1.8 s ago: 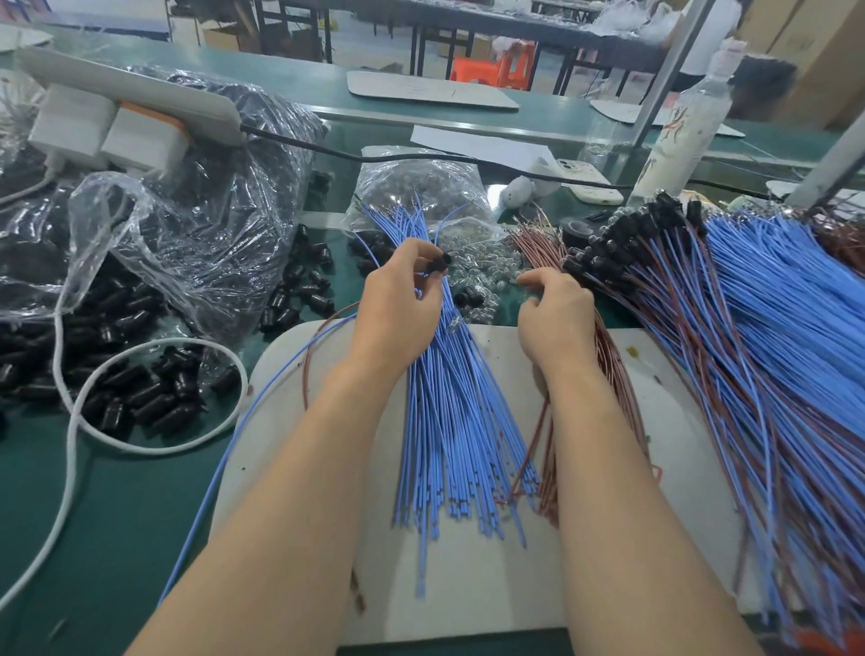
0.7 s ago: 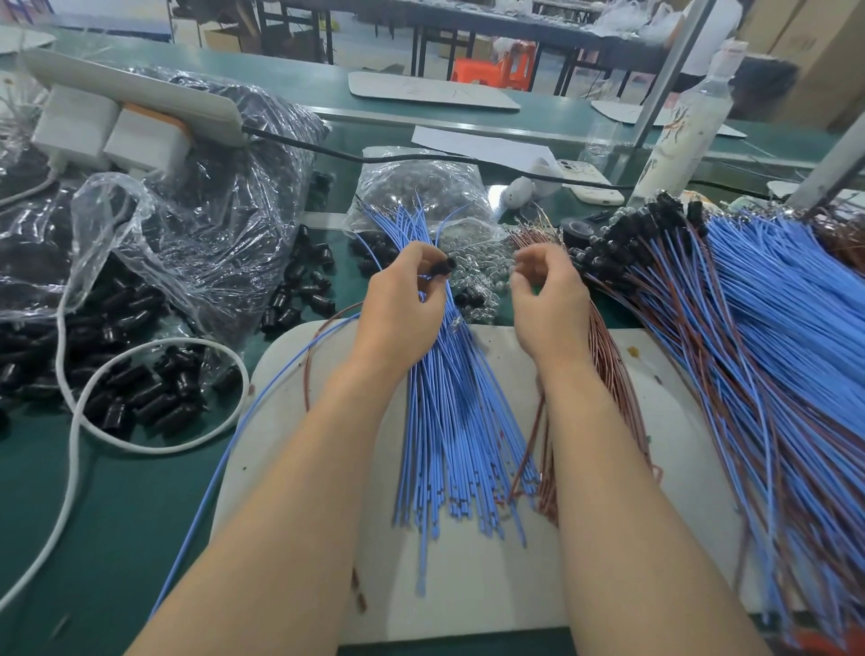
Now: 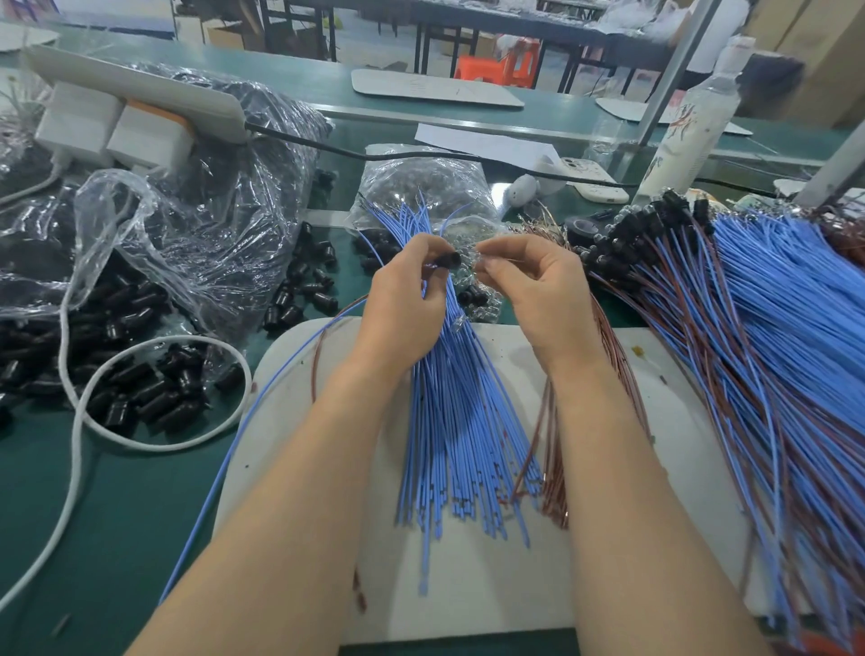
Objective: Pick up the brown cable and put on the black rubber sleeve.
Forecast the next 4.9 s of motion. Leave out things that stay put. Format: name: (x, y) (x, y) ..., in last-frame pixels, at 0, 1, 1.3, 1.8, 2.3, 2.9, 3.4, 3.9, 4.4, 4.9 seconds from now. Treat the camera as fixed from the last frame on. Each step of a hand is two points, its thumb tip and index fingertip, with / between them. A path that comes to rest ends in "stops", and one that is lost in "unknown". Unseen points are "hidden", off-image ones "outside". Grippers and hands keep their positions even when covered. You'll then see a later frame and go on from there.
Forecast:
black rubber sleeve: (447, 261) (434, 259) (434, 261) (436, 267) (437, 272) (442, 277) (464, 289) (461, 279) stops
blue cable: (246, 415) (241, 412) (238, 416) (240, 418) (239, 419) (240, 421) (231, 433) (230, 440) (230, 445) (236, 453)
brown cable: (314, 391) (319, 383) (320, 383) (317, 389) (310, 396) (309, 398) (293, 395) (293, 386) (291, 395) (295, 396)
small metal contact: (480, 257) (451, 248) (451, 251) (451, 261) (453, 268) (457, 275) (469, 282) hidden hidden hidden
left hand: (441, 270)/(458, 257) (431, 264)/(432, 267) (435, 265)/(434, 269) (429, 267)/(429, 272) (426, 267)/(423, 276) (427, 275)/(426, 280) (458, 295)/(470, 287) (466, 284)/(462, 277) (467, 288)/(465, 285) (469, 283)/(471, 280)
right hand: (487, 260)/(477, 248) (464, 246)/(454, 235) (465, 250)/(457, 240) (464, 262)/(457, 258) (468, 264)/(458, 263) (469, 270)/(457, 268) (476, 284)/(470, 278) (472, 268)/(466, 273) (472, 261)/(469, 275) (473, 260)/(461, 270)

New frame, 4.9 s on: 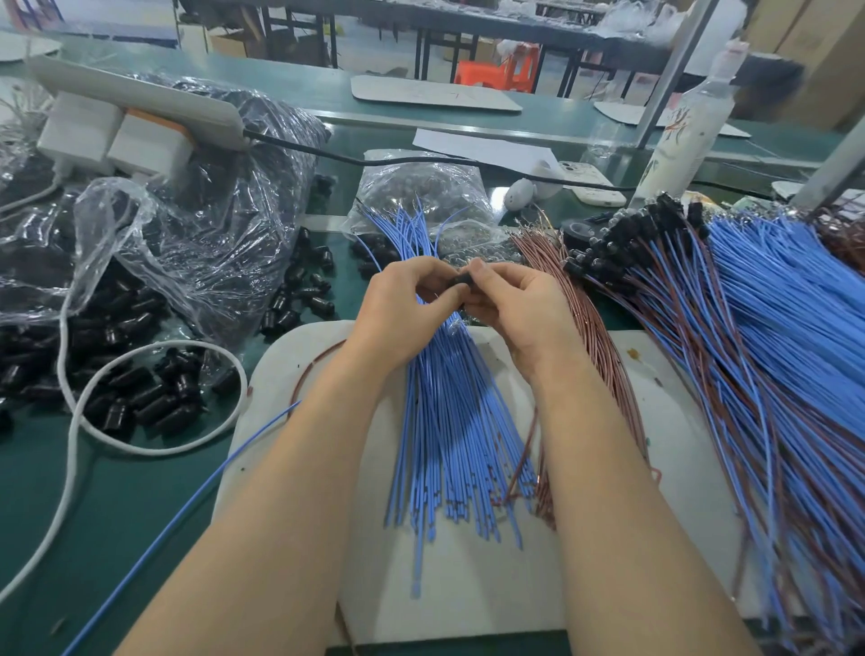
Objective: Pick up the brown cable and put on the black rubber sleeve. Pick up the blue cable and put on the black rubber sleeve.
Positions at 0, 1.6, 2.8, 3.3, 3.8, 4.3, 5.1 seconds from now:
blue cable: (234, 457) (739, 399) hidden hidden hidden hidden hidden
blue cable: hidden hidden hidden hidden hidden (407, 355) (557, 241)
left hand: (465, 287)/(467, 284) (768, 253)/(756, 277) (335, 260)/(336, 243) (319, 224)/(316, 205) (450, 254)/(453, 244) (369, 249)/(370, 251) (468, 284)/(476, 294)
right hand: (469, 264)/(457, 274) (757, 316)/(749, 335) (497, 297)/(492, 286) (408, 287)/(405, 265) (431, 234)/(441, 256) (399, 314)/(410, 301) (544, 246)/(548, 231)

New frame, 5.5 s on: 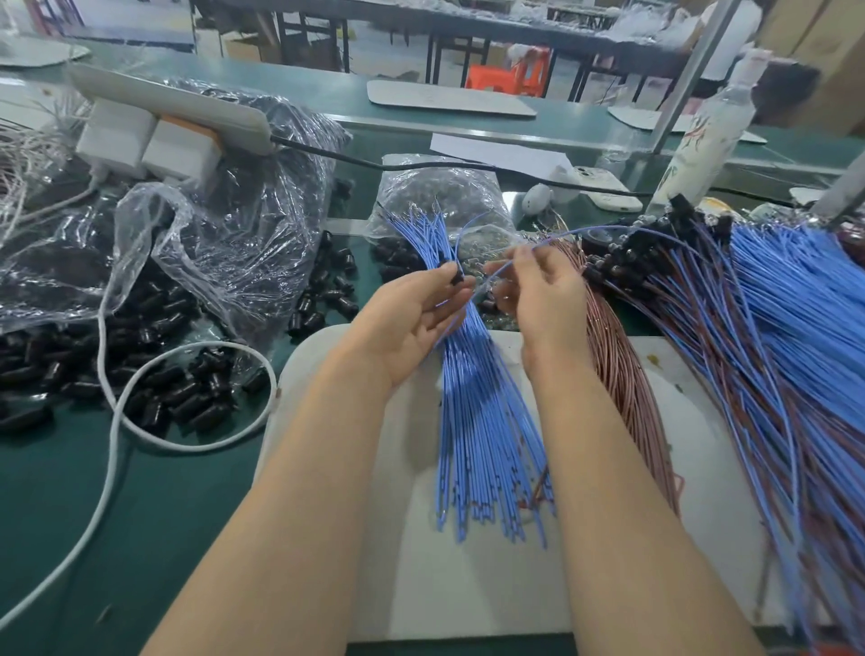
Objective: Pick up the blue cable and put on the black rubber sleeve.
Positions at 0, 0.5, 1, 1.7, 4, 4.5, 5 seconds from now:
black rubber sleeve: (457, 276) (423, 274) (442, 287) (462, 285) hidden (451, 278) (457, 249)
blue cable: (581, 231) (623, 212) (606, 226) (592, 223) (437, 467) (439, 472) (431, 455)
left hand: (456, 268)/(463, 274) (432, 285)/(422, 271) (441, 293)/(447, 281) (466, 291)/(468, 280) unknown
right hand: (518, 248)/(503, 257) (564, 234)/(552, 230) (593, 229)/(575, 226) (564, 228)/(544, 235) (450, 285)/(455, 290) (479, 280)/(476, 288) (449, 288)/(447, 288)

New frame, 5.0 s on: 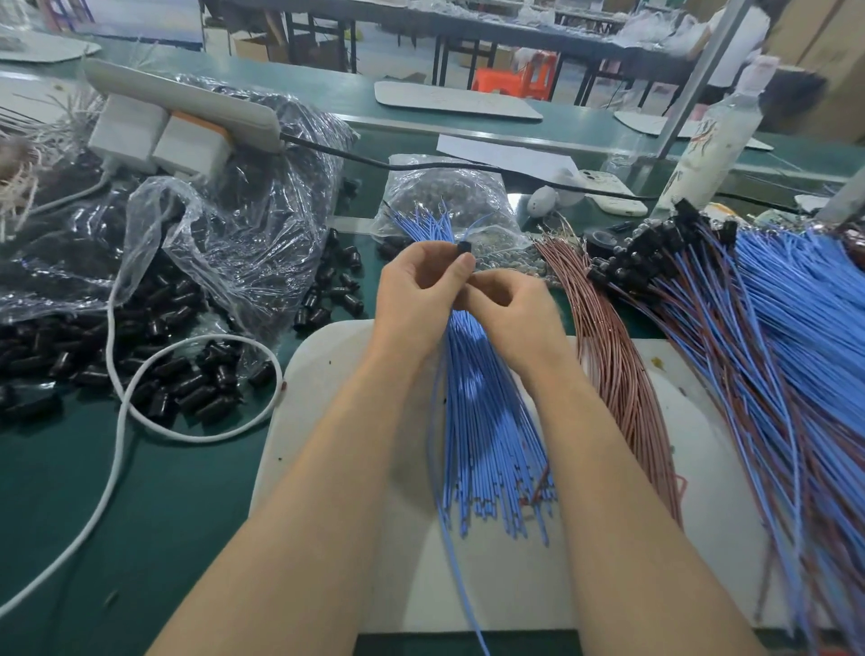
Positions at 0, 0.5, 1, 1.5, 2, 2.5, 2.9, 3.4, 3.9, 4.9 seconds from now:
black rubber sleeve: (462, 249) (474, 250) (461, 249) (414, 261) (434, 268) (501, 292) (475, 271) (487, 293) (467, 288) (476, 297)
blue cable: (432, 453) (431, 457) (429, 458) (395, 467) (398, 462) (428, 450) (413, 466) (408, 432) (369, 609) (373, 640)
brown cable: hidden hidden hidden hidden (569, 369) (535, 349) (575, 255) (645, 265) (615, 239) (605, 232)
left hand: (470, 256)/(464, 251) (480, 263)/(480, 252) (467, 255)/(463, 251) (420, 252)/(419, 260) (437, 256)/(446, 268) (506, 284)/(512, 289) (476, 262)/(486, 271) (492, 292)/(493, 293) (474, 293)/(471, 293) (485, 294)/(477, 285)
right hand: (454, 288)/(452, 288) (469, 275)/(458, 281) (454, 288)/(454, 295) (499, 268)/(505, 281) (577, 304)/(579, 303) (542, 254)/(537, 259) (559, 230)/(554, 217) (515, 259)/(504, 273) (573, 249)/(562, 248) (532, 255)/(525, 268)

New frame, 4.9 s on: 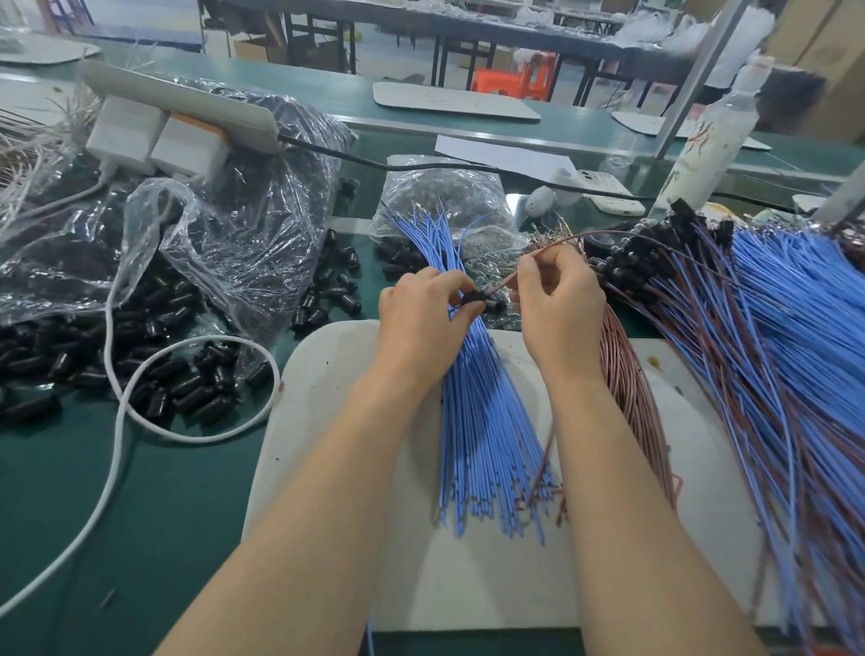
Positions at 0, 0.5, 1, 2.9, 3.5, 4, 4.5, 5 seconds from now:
black rubber sleeve: (473, 296) (476, 292) (484, 274) (439, 263) (435, 249) (405, 246) (450, 256) (457, 264)
blue cable: (370, 638) (370, 636) hidden (399, 448) (404, 454) (381, 474) (400, 463) (403, 461)
brown cable: (601, 231) (593, 228) (593, 246) hidden (440, 401) (370, 433) (419, 443) (425, 448)
left hand: (482, 294)/(474, 284) (485, 294)/(478, 294) (490, 274)/(492, 279) (438, 255)/(451, 265) (435, 254)/(443, 257) (403, 246)/(411, 250) (451, 264)/(452, 260) (457, 271)/(460, 266)
right hand: (528, 254)/(521, 267) (504, 266)/(496, 276) (505, 243)/(482, 262) (393, 379)/(418, 410) (433, 339)/(441, 367) (366, 449)/(395, 478) (445, 293)/(452, 299) (450, 298)/(452, 300)

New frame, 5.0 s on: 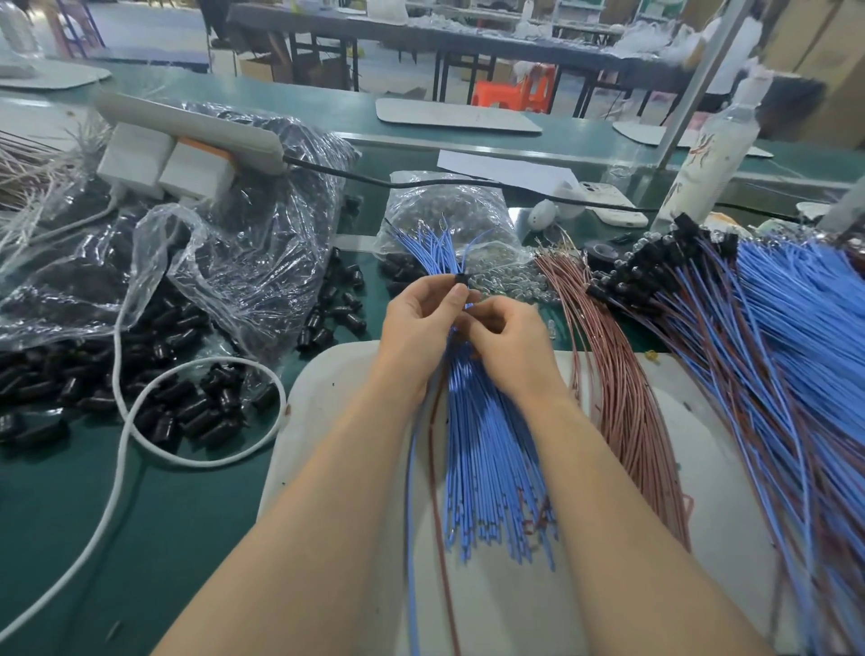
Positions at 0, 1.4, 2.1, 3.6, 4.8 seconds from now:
black rubber sleeve: (461, 281) (461, 276) (437, 264) (459, 287) (460, 291)
left hand: (461, 289)/(464, 283) (459, 283)/(460, 277) (436, 271)/(439, 266) (456, 300)/(469, 282) (455, 303)/(470, 286)
right hand: (455, 314)/(457, 317) (464, 316)/(450, 319) (444, 316)/(448, 338) (543, 301)/(533, 287) (507, 315)/(508, 310)

